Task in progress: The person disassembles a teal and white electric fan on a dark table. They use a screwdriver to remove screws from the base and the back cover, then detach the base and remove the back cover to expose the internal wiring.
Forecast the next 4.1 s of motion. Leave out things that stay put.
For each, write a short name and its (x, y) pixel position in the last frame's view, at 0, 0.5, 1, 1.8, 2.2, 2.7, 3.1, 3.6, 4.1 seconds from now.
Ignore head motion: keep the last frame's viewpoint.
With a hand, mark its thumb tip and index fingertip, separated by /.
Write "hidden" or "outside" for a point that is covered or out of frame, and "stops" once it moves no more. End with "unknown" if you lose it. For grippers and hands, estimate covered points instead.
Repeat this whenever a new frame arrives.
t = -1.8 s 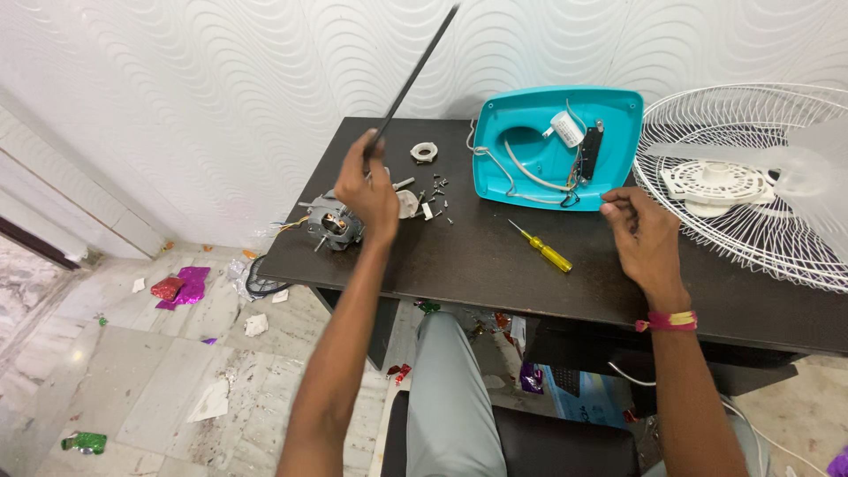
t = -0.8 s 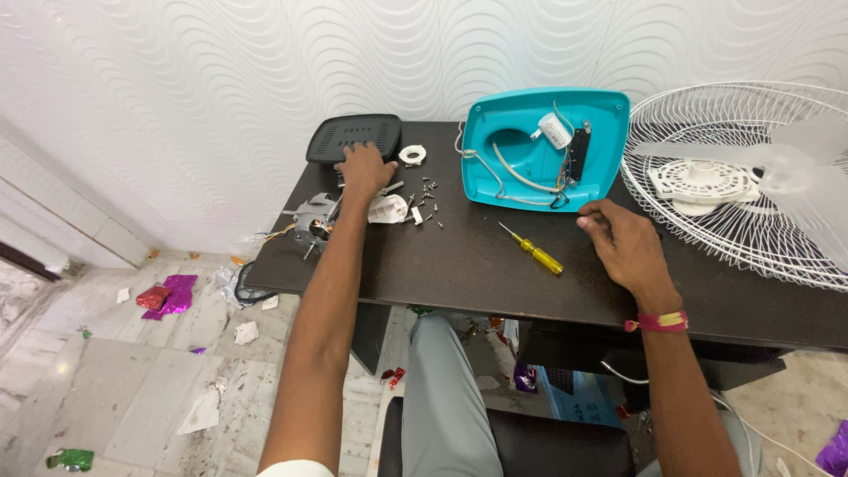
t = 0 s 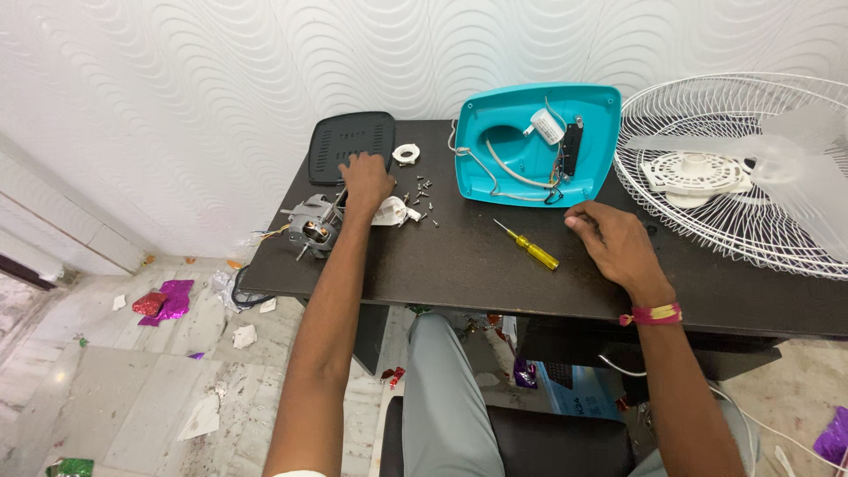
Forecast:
yellow screwdriver: (530, 246) (530, 246) (549, 226) (592, 205) (599, 204) (598, 199) (609, 189) (590, 157) (582, 170)
left hand: (389, 182)/(379, 170) (463, 144)/(454, 143) (480, 168)/(464, 144) (474, 156)/(472, 157) (462, 157)/(467, 157) (482, 162)/(460, 140) (495, 166)/(464, 137) (487, 159)/(473, 141) (512, 179)/(475, 132)
right hand: (570, 219)/(571, 213) (534, 273)/(544, 239) (563, 230)/(566, 223) (587, 203)/(601, 195) (597, 199)/(606, 194) (592, 202)/(608, 194) (606, 189)/(613, 181) (584, 156)/(590, 146) (578, 161)/(582, 157)

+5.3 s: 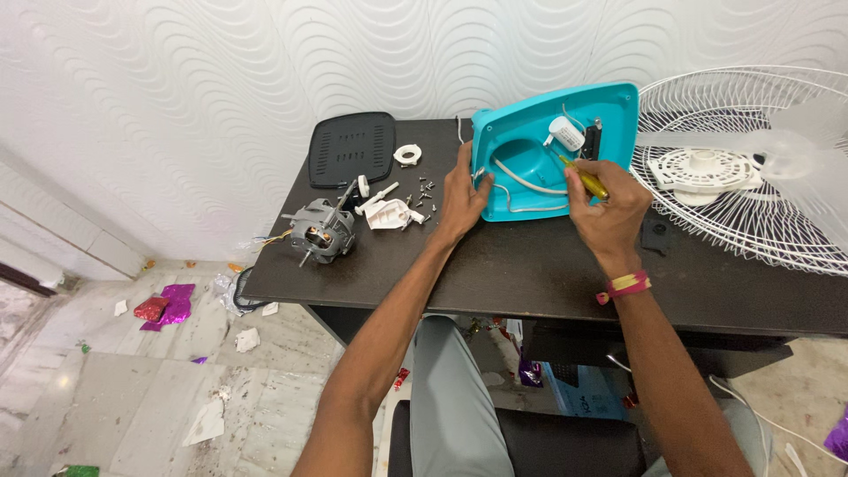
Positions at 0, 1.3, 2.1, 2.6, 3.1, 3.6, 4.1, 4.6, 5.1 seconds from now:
yellow screwdriver: (582, 175) (578, 176) (583, 173) (583, 168) (583, 167) (584, 171) (586, 172) (590, 172) (611, 172)
left hand: (493, 173)/(482, 144) (495, 174)/(481, 142) (492, 176)/(479, 142) (492, 175)/(479, 142) (491, 176)/(479, 142) (494, 176)/(480, 142) (494, 176)/(479, 141) (506, 178)/(477, 140) (501, 173)/(499, 166)
right hand: (569, 168)/(576, 163) (569, 175)/(568, 172) (576, 174)/(582, 184) (586, 167)/(601, 171) (578, 173)/(588, 167) (593, 178)/(587, 170) (593, 165)/(608, 158) (583, 172)/(598, 167) (598, 165)/(599, 165)

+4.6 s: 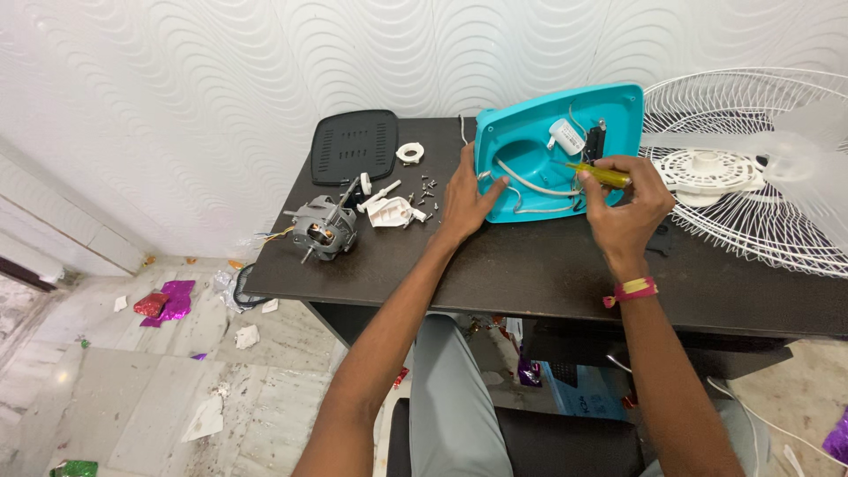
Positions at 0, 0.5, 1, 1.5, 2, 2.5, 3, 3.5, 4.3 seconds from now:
yellow screwdriver: (594, 172) (614, 173) (573, 195) (601, 177) (605, 159) (607, 150) (609, 156) (613, 169) (616, 164)
left hand: (508, 177)/(480, 140) (504, 173)/(502, 165) (526, 159)/(542, 132) (532, 155)/(545, 135) (531, 155)/(544, 138) (534, 153)/(542, 143) (538, 152)/(539, 148) (546, 162)/(538, 155) (544, 165)/(540, 164)
right hand: (587, 172)/(601, 167) (601, 165)/(602, 165) (560, 198)/(568, 184) (585, 171)/(597, 159) (584, 159)/(603, 139) (581, 148)/(604, 122) (586, 149)/(599, 131) (592, 160)/(605, 142) (594, 161)/(610, 152)

